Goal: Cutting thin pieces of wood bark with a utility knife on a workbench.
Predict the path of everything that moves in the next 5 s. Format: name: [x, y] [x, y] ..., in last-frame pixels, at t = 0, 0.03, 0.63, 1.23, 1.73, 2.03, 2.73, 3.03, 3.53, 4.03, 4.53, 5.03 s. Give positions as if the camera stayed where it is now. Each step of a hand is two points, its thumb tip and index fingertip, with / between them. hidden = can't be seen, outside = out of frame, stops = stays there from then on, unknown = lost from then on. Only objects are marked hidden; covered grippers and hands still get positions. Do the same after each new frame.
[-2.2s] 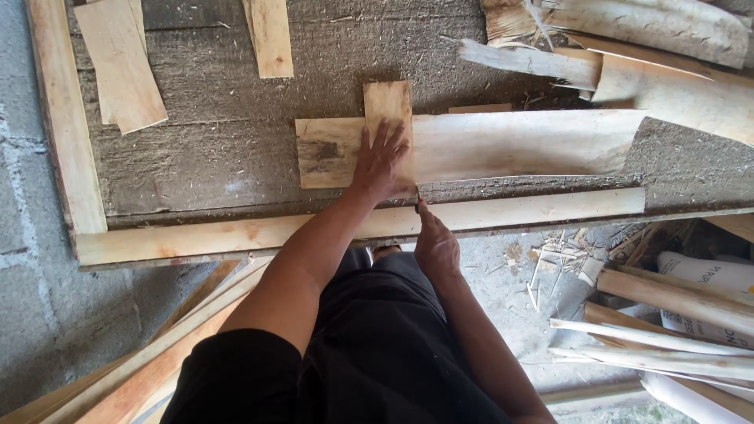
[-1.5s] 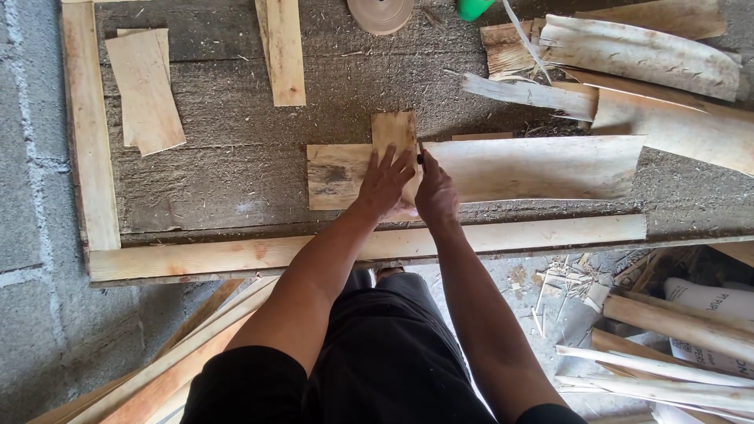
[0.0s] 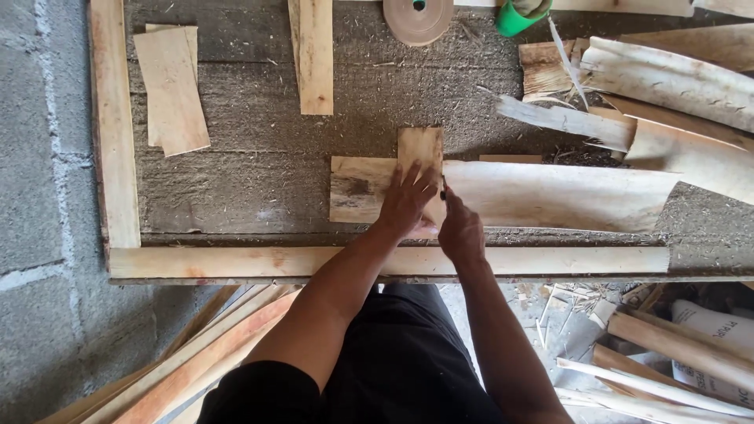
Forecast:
red utility knife: [444, 191] [445, 194] [446, 236] [453, 224] [444, 181] [442, 189] [444, 242] [448, 253] [445, 207] [444, 220] [469, 248] [517, 213]
right hand: [451, 205]/[448, 191] [451, 208]/[447, 192] [451, 252]/[445, 235] [459, 237]/[454, 219] [451, 191]/[446, 179] [447, 199]/[445, 187] [450, 261]/[444, 241] [457, 262]/[451, 242] [451, 220]/[447, 202] [449, 228]/[443, 213] [464, 261]/[474, 245] [497, 222]/[500, 215]

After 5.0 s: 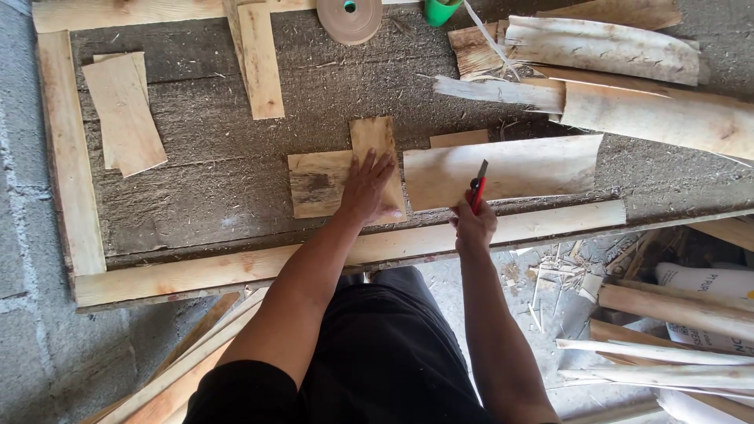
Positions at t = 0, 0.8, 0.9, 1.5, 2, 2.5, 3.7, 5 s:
red utility knife: [478, 188] [556, 172] [549, 178] [426, 189] [498, 191] [434, 182] [394, 176] [391, 175]
long pale curved bark sheet: [502, 171] [576, 163] stops
narrow rectangular wood template: [377, 168] [377, 168] [377, 168] [383, 167] [463, 149] [394, 140] [358, 153] [355, 153]
dark-stained bark rectangle: [336, 184] [336, 184] [336, 184] [345, 185] [358, 194] [356, 151] [382, 146] [383, 143]
left hand: [396, 220]/[392, 160] [303, 211]/[290, 197] [299, 211]/[288, 198] [317, 177]/[319, 150] [320, 179]/[320, 176] [340, 181]/[337, 177] [346, 177]/[339, 169] [346, 174]/[338, 169]
right hand: [461, 199]/[463, 193] [536, 174]/[545, 168] [525, 182]/[534, 179] [407, 207]/[417, 209] [472, 207]/[475, 203] [414, 198]/[417, 195] [381, 196]/[389, 199] [379, 195]/[389, 198]

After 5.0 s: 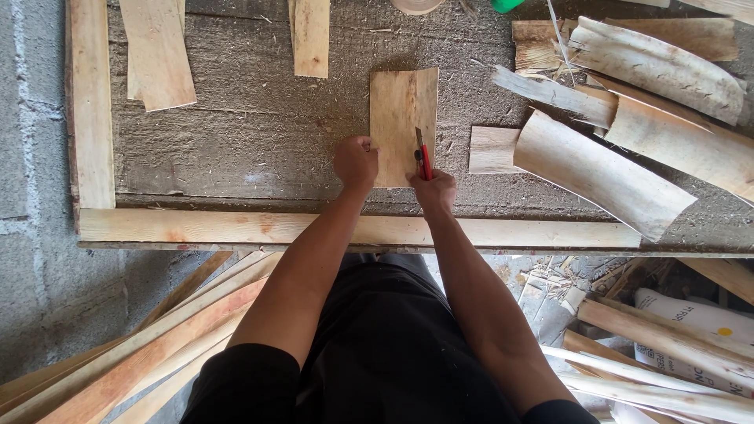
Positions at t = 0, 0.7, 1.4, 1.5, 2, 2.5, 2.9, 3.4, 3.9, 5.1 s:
red utility knife: [424, 158] [425, 157] [424, 158] [424, 157] [425, 157] [425, 156] [425, 158] [450, 157] [423, 149] [422, 152]
right hand: [409, 177]/[418, 182] [408, 176]/[417, 180] [409, 178]/[417, 182] [409, 178]/[417, 181] [409, 177]/[417, 181] [409, 176]/[418, 179] [408, 176]/[418, 182] [432, 171]/[436, 169] [406, 169]/[421, 170] [406, 172]/[420, 175]

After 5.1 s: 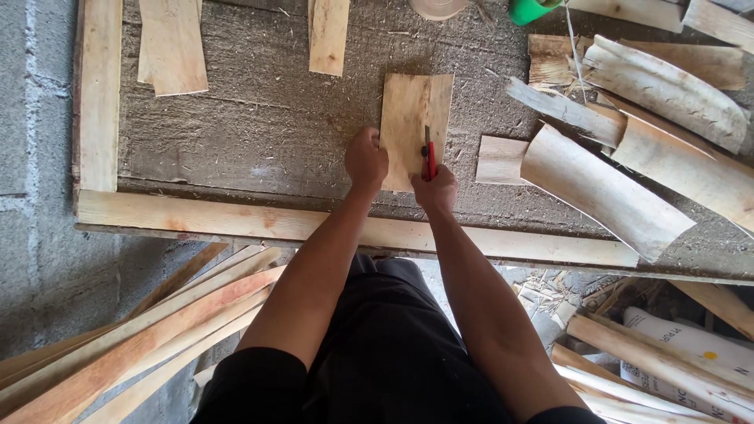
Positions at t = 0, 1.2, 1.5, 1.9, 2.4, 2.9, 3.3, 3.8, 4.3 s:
red utility knife: [429, 157] [435, 155] [448, 135] [438, 108] [433, 102] [433, 100] [432, 102] [430, 115] [429, 131]
left hand: [380, 149]/[377, 135] [402, 152]/[421, 108] [409, 169]/[418, 110] stops
right hand: [412, 176]/[426, 179] [417, 174]/[431, 172] [443, 154]/[454, 129] [442, 130]/[445, 97] [434, 119]/[439, 95] [431, 119]/[440, 98] [436, 122]/[436, 100] [437, 137]/[435, 113] [433, 151]/[433, 129]

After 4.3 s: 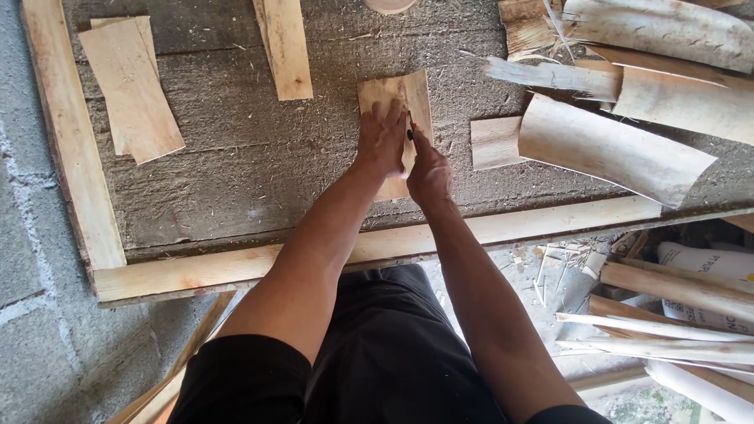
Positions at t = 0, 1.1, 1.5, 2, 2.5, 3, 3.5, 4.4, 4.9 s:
red utility knife: [412, 132] [416, 159] [417, 172] [421, 189] [421, 199] [421, 204] [423, 214] [409, 98] [406, 94]
left hand: [398, 177]/[397, 115] [405, 185]/[397, 107] [409, 187]/[399, 106] [392, 153]/[400, 107] [404, 167]/[408, 106] [410, 184]/[412, 110] [407, 183]/[413, 109] [404, 179]/[396, 106] [402, 180]/[397, 104]
right hand: [421, 151]/[416, 129] [425, 180]/[421, 158] [425, 193]/[424, 171] [425, 213]/[425, 189] [427, 224]/[427, 199] [428, 230]/[427, 206] [431, 241]/[430, 214] [419, 122]/[415, 91] [418, 115]/[413, 91]

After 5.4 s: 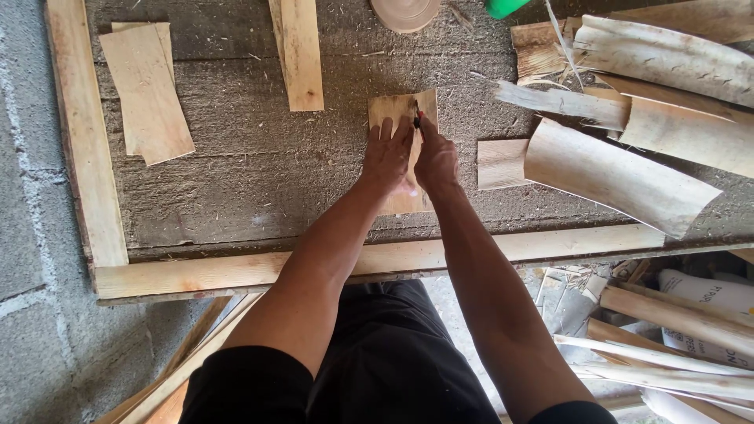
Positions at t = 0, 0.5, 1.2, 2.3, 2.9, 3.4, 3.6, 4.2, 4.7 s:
red utility knife: [418, 119] [421, 144] [427, 197] [423, 113] [420, 111] [420, 131] [461, 159] [487, 193] [487, 193]
thin bark strip: hidden hidden [431, 146] [431, 146] [431, 146] [431, 146] [455, 162] [481, 162] [481, 162]
left hand: [411, 199]/[409, 123] [407, 191]/[410, 122] [408, 186]/[412, 120] [411, 197]/[409, 122] [410, 198]/[408, 123] [408, 199]/[406, 124] [407, 195]/[407, 123] [408, 192]/[382, 145] [412, 204]/[378, 161]
right hand: [429, 141]/[424, 116] [429, 165]/[421, 142] [432, 219]/[431, 196] [432, 136]/[429, 106] [429, 129]/[425, 105] [432, 154]/[427, 129] [455, 178]/[455, 146] [435, 179]/[440, 166] [414, 164]/[423, 157]

